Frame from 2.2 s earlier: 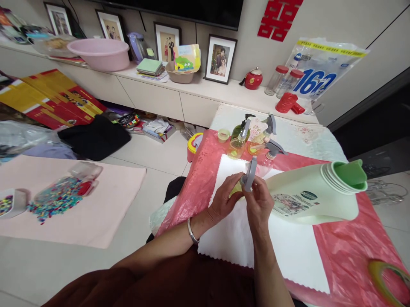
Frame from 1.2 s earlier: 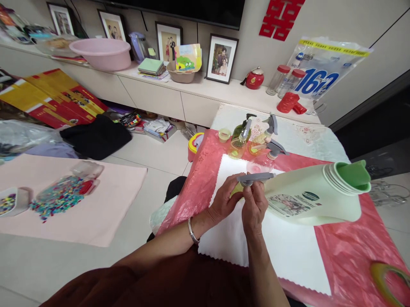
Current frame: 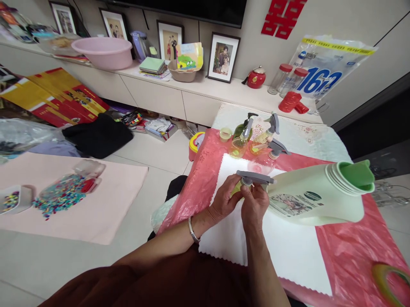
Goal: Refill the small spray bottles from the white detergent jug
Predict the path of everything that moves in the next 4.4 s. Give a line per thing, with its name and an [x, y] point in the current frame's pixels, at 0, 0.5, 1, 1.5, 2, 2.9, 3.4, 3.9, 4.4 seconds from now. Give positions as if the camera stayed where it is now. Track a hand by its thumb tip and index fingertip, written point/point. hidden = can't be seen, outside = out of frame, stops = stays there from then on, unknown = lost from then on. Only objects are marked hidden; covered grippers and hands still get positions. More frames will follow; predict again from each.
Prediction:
grey spray head with green trigger: [254, 178] [255, 179] [255, 180] [254, 179] [254, 180] [255, 180] [254, 180] [254, 180] [269, 186]
left hand: [244, 192]/[246, 176] [243, 191]/[246, 177] [243, 192]/[246, 177] [243, 192]/[245, 177] [243, 192]/[245, 177] [243, 192]/[246, 177] [243, 193]/[245, 176] [246, 197]/[245, 177] [247, 205]/[238, 175]
right hand: [242, 185]/[247, 176] [240, 184]/[245, 178] [240, 185]/[244, 177] [241, 184]/[243, 178] [242, 185]/[244, 178] [244, 186]/[244, 180] [243, 186]/[244, 178] [243, 185]/[245, 178] [249, 194]/[248, 186]

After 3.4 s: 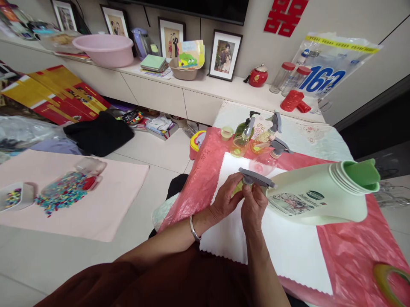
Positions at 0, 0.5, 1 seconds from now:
grey spray head with green trigger: [256, 178] [256, 178] [271, 185]
left hand: [245, 192]/[247, 175] [248, 195]/[247, 175] [248, 204]/[239, 174]
right hand: [244, 184]/[246, 177] [244, 184]/[246, 177] [251, 193]/[250, 184]

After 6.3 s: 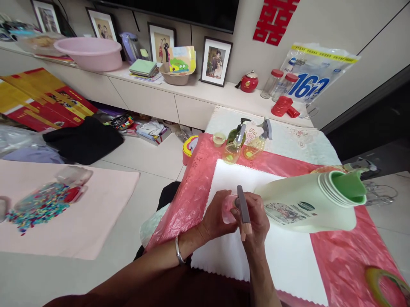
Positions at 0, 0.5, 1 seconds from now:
grey spray head with pink trigger: [243, 211] [234, 185] [228, 167]

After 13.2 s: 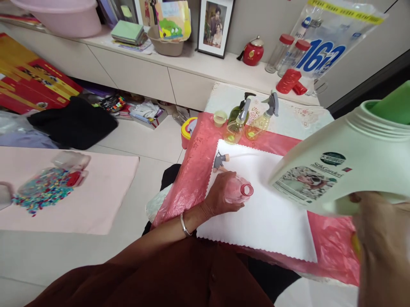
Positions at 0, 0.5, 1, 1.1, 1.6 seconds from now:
white detergent jug with green spout: [340, 166] [297, 166] [302, 167] stops
right hand: [350, 183]/[353, 188] [307, 179]/[309, 183] [306, 204]/[321, 192] [285, 197]/[288, 187] [224, 160]/[226, 159]

